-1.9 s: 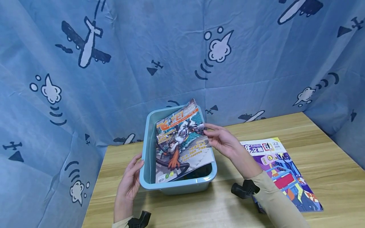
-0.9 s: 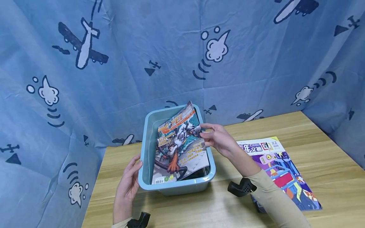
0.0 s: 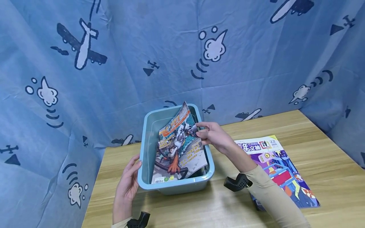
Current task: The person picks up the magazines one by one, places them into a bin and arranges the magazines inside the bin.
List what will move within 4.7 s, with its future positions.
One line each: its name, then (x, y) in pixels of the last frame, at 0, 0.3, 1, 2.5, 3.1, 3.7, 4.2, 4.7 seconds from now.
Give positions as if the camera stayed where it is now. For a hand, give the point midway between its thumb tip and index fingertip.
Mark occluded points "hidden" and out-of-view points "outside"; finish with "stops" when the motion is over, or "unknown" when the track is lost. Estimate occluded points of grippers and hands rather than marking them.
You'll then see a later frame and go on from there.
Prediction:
comic magazine with orange title: (180, 146) (180, 146) (180, 151) (186, 157) stops
left hand: (148, 157) (148, 157) (148, 158) (149, 158) (147, 162) (147, 165) (147, 167) (148, 169)
right hand: (202, 129) (201, 129) (197, 133) (217, 132) (225, 131) (238, 130) (250, 130) (262, 129)

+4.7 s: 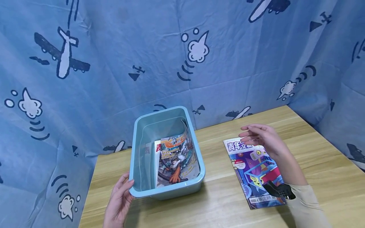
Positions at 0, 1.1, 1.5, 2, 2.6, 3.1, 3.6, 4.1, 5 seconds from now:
right hand: (250, 127) (260, 125) (265, 124) (267, 124) (268, 126) (269, 127) (272, 127) (279, 128) (281, 132)

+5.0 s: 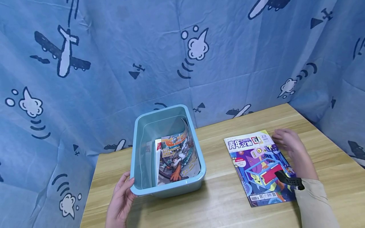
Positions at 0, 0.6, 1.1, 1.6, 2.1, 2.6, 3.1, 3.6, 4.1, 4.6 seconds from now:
purple illustrated magazine with white header: (263, 167) (263, 167) (263, 167) (263, 166) (263, 166) (262, 166) (261, 166) (259, 166) (257, 164) (255, 157)
right hand: (282, 129) (280, 131) (281, 133) (280, 137) (278, 140) (276, 143) (276, 144) (276, 144) (272, 143) (271, 139)

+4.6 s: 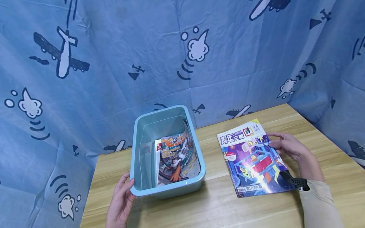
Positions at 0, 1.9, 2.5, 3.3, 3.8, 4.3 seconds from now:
purple illustrated magazine with white header: (255, 158) (254, 144) (257, 140) (255, 137) (251, 134) (249, 132)
right hand: (271, 140) (282, 129) (285, 125) (286, 122) (284, 119) (281, 116)

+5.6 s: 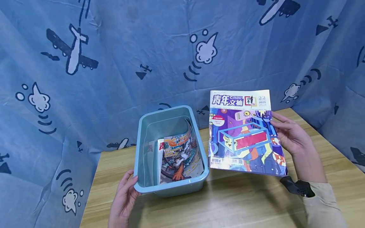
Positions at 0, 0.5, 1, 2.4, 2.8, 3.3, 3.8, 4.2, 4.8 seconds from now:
purple illustrated magazine with white header: (244, 132) (240, 132) (232, 132) (213, 132) (210, 133) (207, 135) (203, 136) (199, 137) (193, 139)
right hand: (276, 116) (272, 117) (264, 116) (244, 116) (241, 116) (236, 117) (232, 119) (228, 119) (221, 120)

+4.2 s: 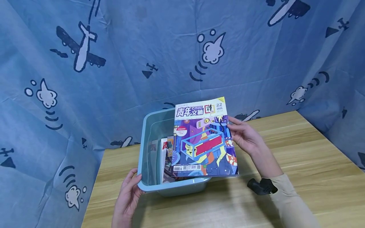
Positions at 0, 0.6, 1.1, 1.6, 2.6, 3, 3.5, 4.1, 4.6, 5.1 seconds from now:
purple illustrated magazine with white header: (203, 137) (197, 139) (191, 141) (186, 143) (180, 145) (177, 145) (175, 145) (174, 146) (174, 145) (179, 161)
right hand: (233, 120) (226, 121) (221, 123) (215, 124) (205, 124) (202, 124) (199, 124) (197, 124) (196, 124) (199, 122)

